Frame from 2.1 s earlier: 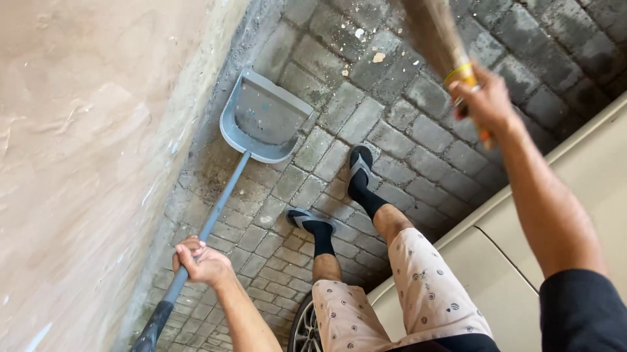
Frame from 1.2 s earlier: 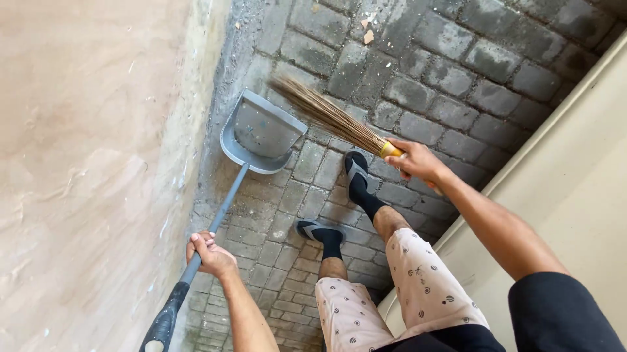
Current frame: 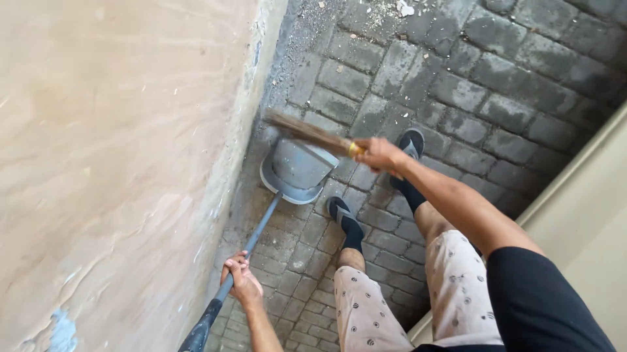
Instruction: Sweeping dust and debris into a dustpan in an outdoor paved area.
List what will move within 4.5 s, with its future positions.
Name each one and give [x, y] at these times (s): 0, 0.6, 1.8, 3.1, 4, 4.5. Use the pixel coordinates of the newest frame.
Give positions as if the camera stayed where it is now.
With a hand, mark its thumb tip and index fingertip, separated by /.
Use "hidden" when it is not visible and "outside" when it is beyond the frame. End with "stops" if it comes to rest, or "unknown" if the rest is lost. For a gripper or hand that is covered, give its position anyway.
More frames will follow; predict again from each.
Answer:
stick broom with yellow handle: [323, 138] [464, 17] [452, 64] outside outside outside
gray long-handled dustpan: [292, 179] [296, 138] [319, 108] [335, 50] [327, 56] [327, 56]
left hand: [227, 258]/[242, 264] [234, 227]/[247, 235] [274, 192]/[252, 188] [244, 144]/[254, 148] [345, 74]/[342, 76] outside
right hand: [356, 153]/[353, 139] [478, 56]/[480, 39] [479, 108]/[481, 85] outside [620, 2]/outside outside

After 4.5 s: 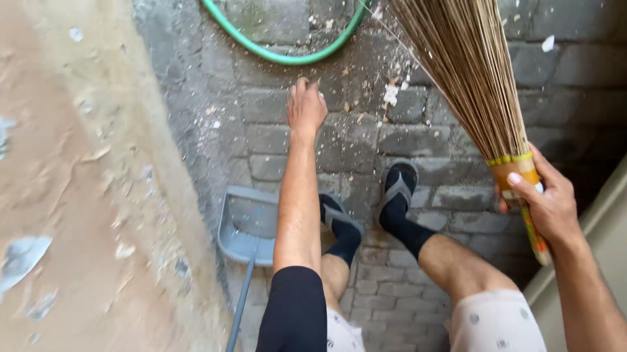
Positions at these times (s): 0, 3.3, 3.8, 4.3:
stick broom with yellow handle: [485, 103] [401, 123] [573, 34] [509, 237]
right hand: [512, 176]/[515, 141] [490, 182]/[481, 140] [569, 65]/[582, 28] [512, 323]/[538, 283]

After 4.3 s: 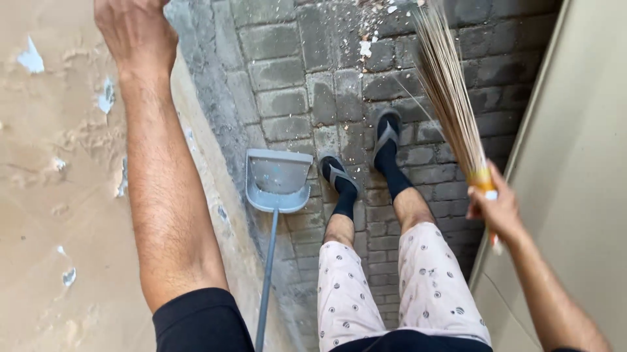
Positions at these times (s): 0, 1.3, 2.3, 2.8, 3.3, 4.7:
stick broom with yellow handle: [460, 127] [452, 186] [453, 105] [422, 115] [409, 157] [373, 155]
gray long-handled dustpan: [277, 192] [277, 192] [277, 192] [277, 192] [281, 199] [306, 244]
green garden hose: hidden [202, 53] [263, 66] stops
right hand: [470, 188]/[487, 156] [408, 221]/[438, 218] [447, 159]/[459, 132] [459, 167]/[445, 152] [432, 209]/[433, 188] [414, 166]/[404, 149]

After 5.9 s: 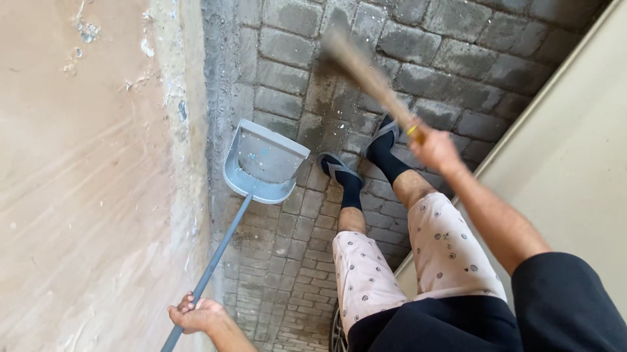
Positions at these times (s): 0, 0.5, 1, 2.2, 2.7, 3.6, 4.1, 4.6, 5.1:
stick broom with yellow handle: [382, 95] [385, 129] outside [393, 174] outside outside [456, 66] outside [537, 6]
gray long-handled dustpan: [259, 176] [255, 176] [262, 128] outside outside outside outside outside outside
left hand: [167, 312]/[183, 317] [159, 302]/[177, 305] [125, 236]/[140, 247] outside outside outside outside outside outside
right hand: [411, 145]/[412, 121] [422, 148]/[418, 128] [514, 40]/outside [365, 193]/[369, 190] outside outside [394, 81]/[431, 89] outside [463, 22]/[492, 30]

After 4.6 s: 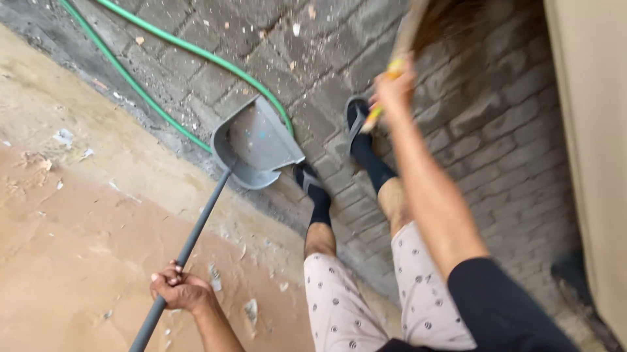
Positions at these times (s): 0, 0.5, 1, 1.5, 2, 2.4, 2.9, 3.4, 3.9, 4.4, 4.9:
stick broom with yellow handle: [406, 41] [476, 61] [345, 12] [389, 82] [368, 127] [377, 100] [382, 45] [388, 37] [391, 66] [286, 53] [335, 124]
gray long-handled dustpan: [246, 154] [243, 158] [249, 188] [305, 228] [342, 234] [343, 227] [346, 219] stops
green garden hose: [230, 66] [230, 66] [230, 66] [230, 66] [230, 66] [230, 66] [230, 66] [292, 154] [255, 166] [202, 201] [211, 184]
left hand: [155, 272]/[170, 282] [180, 276]/[194, 285] [226, 343]/[245, 345] outside [364, 339]/[369, 333] [373, 343]/[375, 340] [364, 239]/[361, 235] [307, 135]/[299, 134] [263, 183]/[255, 184] [208, 226]/[200, 227] [220, 213]/[212, 213]
right hand: [385, 78]/[403, 59] [430, 126]/[457, 101] [361, 81]/[375, 14] [422, 140]/[415, 102] [422, 170]/[405, 132] [438, 144]/[416, 101] [446, 91]/[423, 50] [458, 82]/[440, 38] [474, 115]/[456, 76] [324, 57]/[315, 39] [401, 120]/[381, 92]

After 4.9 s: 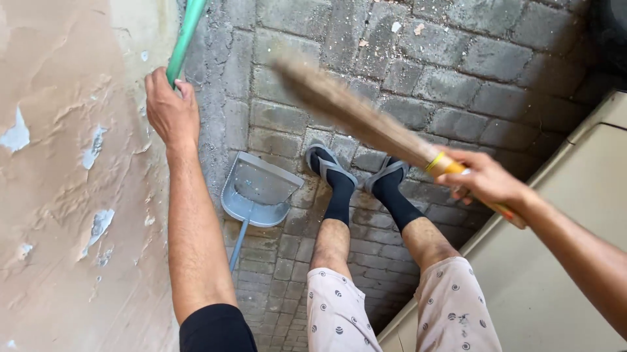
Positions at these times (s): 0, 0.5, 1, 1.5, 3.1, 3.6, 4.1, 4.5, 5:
stick broom with yellow handle: [382, 127] [591, 45] [496, 208] [419, 53] [522, 16] outside outside outside outside
gray long-handled dustpan: [256, 198] [256, 198] [256, 198] [256, 198] hidden hidden hidden [279, 113] [254, 90]
green garden hose: [184, 41] [259, 97] [286, 97] stops
left hand: [178, 81]/[169, 72] [257, 124]/[233, 94] [264, 257]/[262, 249] [227, 306]/[219, 309] unknown
right hand: [443, 176]/[438, 142] [584, 85]/[602, 35] [489, 258]/[496, 237] [404, 85]/[404, 82] [578, 30]/[579, 32] [599, 47]/[579, 15] outside outside outside

